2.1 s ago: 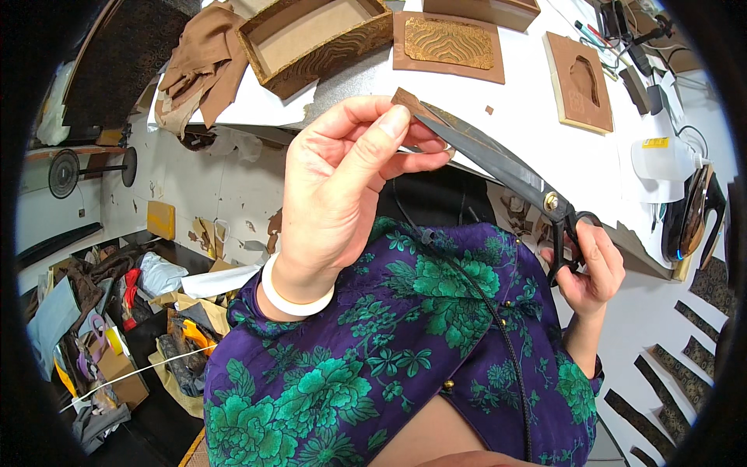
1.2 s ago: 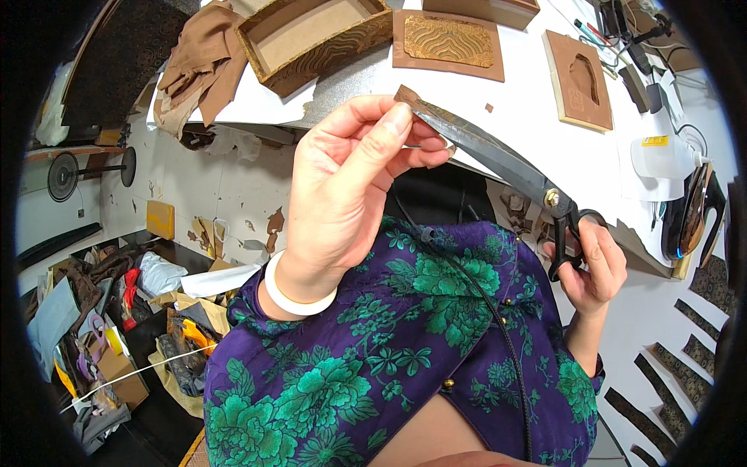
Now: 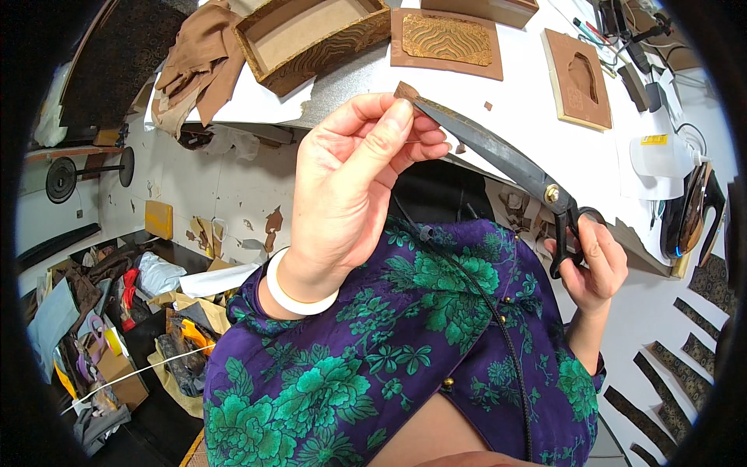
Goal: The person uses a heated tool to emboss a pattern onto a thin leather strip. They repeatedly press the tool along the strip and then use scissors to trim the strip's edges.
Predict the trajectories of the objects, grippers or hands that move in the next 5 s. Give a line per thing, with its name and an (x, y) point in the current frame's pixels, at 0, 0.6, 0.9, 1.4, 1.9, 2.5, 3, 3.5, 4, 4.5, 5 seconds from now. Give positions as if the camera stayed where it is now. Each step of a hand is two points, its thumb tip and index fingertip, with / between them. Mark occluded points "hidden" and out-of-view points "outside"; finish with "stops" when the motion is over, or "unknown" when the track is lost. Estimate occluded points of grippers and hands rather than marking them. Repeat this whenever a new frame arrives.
large black scissors: (531, 180) (538, 183) (536, 181) (540, 181) (537, 179) (537, 77) (524, 76) (519, 124) (510, 171) (512, 170) (522, 164)
thin brown leather strip: (410, 96) (423, 104) (420, 106) (419, 106) (419, 106) (439, 127) (445, 140) (399, 103) (374, 86) (375, 88) (391, 97)
left hand: (388, 111)/(413, 101) (399, 117)/(417, 107) (404, 124)/(422, 108) (403, 122)/(418, 109) (405, 124)/(419, 113) (374, 111)/(408, 108) (409, 139)/(431, 134) (364, 114)/(383, 100) (354, 110)/(374, 89) (360, 104)/(380, 100) (361, 113)/(381, 96)
right hand: (559, 246)/(573, 212) (551, 245)/(577, 214) (555, 245)/(578, 214) (565, 248)/(581, 213) (564, 247)/(579, 210) (480, 178)/(510, 131) (463, 170)/(489, 125) (512, 208)/(544, 169) (529, 246)/(556, 205) (534, 243)/(559, 203) (539, 235)/(562, 201)

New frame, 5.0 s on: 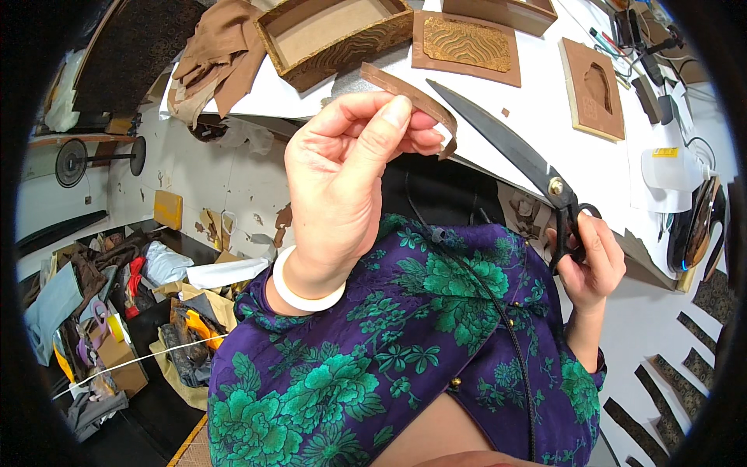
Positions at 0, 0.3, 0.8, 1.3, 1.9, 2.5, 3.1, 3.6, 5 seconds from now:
large black scissors: (537, 172) (535, 183) (536, 176) (538, 176) (581, 88) (537, 84) (538, 91) (537, 96) (527, 183)
thin brown leather strip: (418, 98) (414, 95) (413, 90) (412, 93) (451, 116) (469, 138) (453, 129) (475, 156) (423, 98)
left hand: (389, 112)/(408, 97) (388, 108)/(408, 97) (393, 109)/(414, 104) (395, 107)/(414, 107) (409, 112)/(434, 109) (447, 151)/(460, 141) (394, 107)/(416, 106) (447, 143)/(462, 142) (380, 103)/(405, 89)
right hand: (551, 242)/(574, 210) (554, 244)/(576, 214) (554, 249)/(579, 210) (565, 237)/(582, 208) (511, 196)/(540, 148) (477, 171)/(507, 126) (491, 180)/(518, 137) (481, 186)/(506, 140) (533, 254)/(565, 215)

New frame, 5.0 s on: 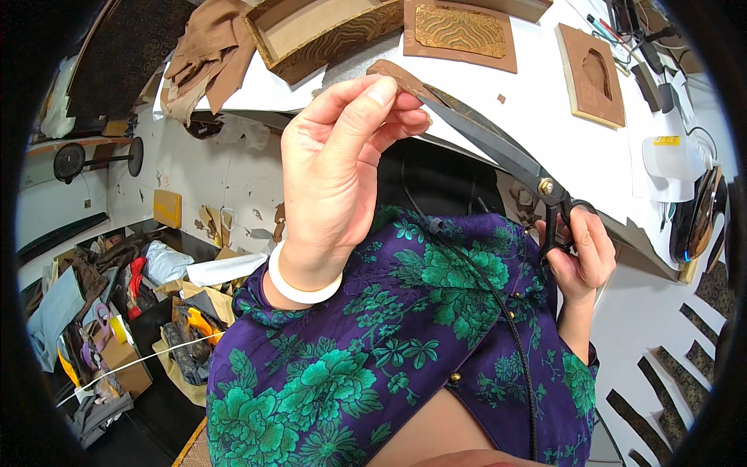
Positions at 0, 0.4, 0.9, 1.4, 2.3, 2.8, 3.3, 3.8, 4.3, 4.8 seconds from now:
large black scissors: (526, 172) (531, 172) (536, 171) (560, 166) (557, 163) (541, 172) (542, 178) (541, 176) (542, 173) (596, 158)
thin brown leather strip: (412, 84) (413, 82) (412, 85) (426, 88) (435, 95) (420, 84) (420, 84) (419, 84) (416, 84) (434, 96)
left hand: (367, 91)/(393, 76) (377, 91)/(400, 82) (384, 94)/(396, 82) (390, 93)/(405, 81) (403, 99)/(418, 91) (405, 105)/(420, 93) (404, 107)/(416, 91) (411, 111)/(420, 95) (409, 114)/(416, 97) (397, 106)/(412, 92)
right hand: (534, 244)/(566, 205) (545, 227)/(570, 204) (550, 244)/(577, 203) (553, 227)/(583, 201) (564, 230)/(584, 199) (559, 235)/(581, 203) (553, 245)/(582, 209) (550, 246)/(579, 206) (553, 245)/(581, 203) (564, 220)/(601, 193)

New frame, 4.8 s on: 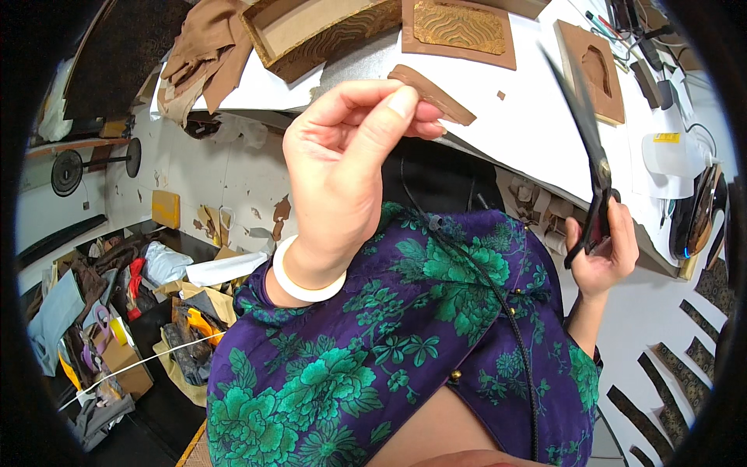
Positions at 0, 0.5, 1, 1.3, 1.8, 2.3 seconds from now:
large black scissors: (595, 154) (585, 108) (565, 84) (566, 92) (496, 164) (491, 170)
thin brown leather strip: (433, 93) (456, 93) (487, 132) (443, 173) (421, 124) (420, 131)
left hand: (395, 103)/(410, 89) (411, 101)/(428, 85) (474, 163)/(451, 90) (457, 119)/(464, 115) (422, 66)/(435, 72) (424, 73)/(431, 76)
right hand: (564, 217)/(602, 189) (523, 197)/(547, 159) (510, 137)/(530, 92) (529, 173)/(538, 127) (506, 270)/(498, 228) (495, 269)/(496, 231)

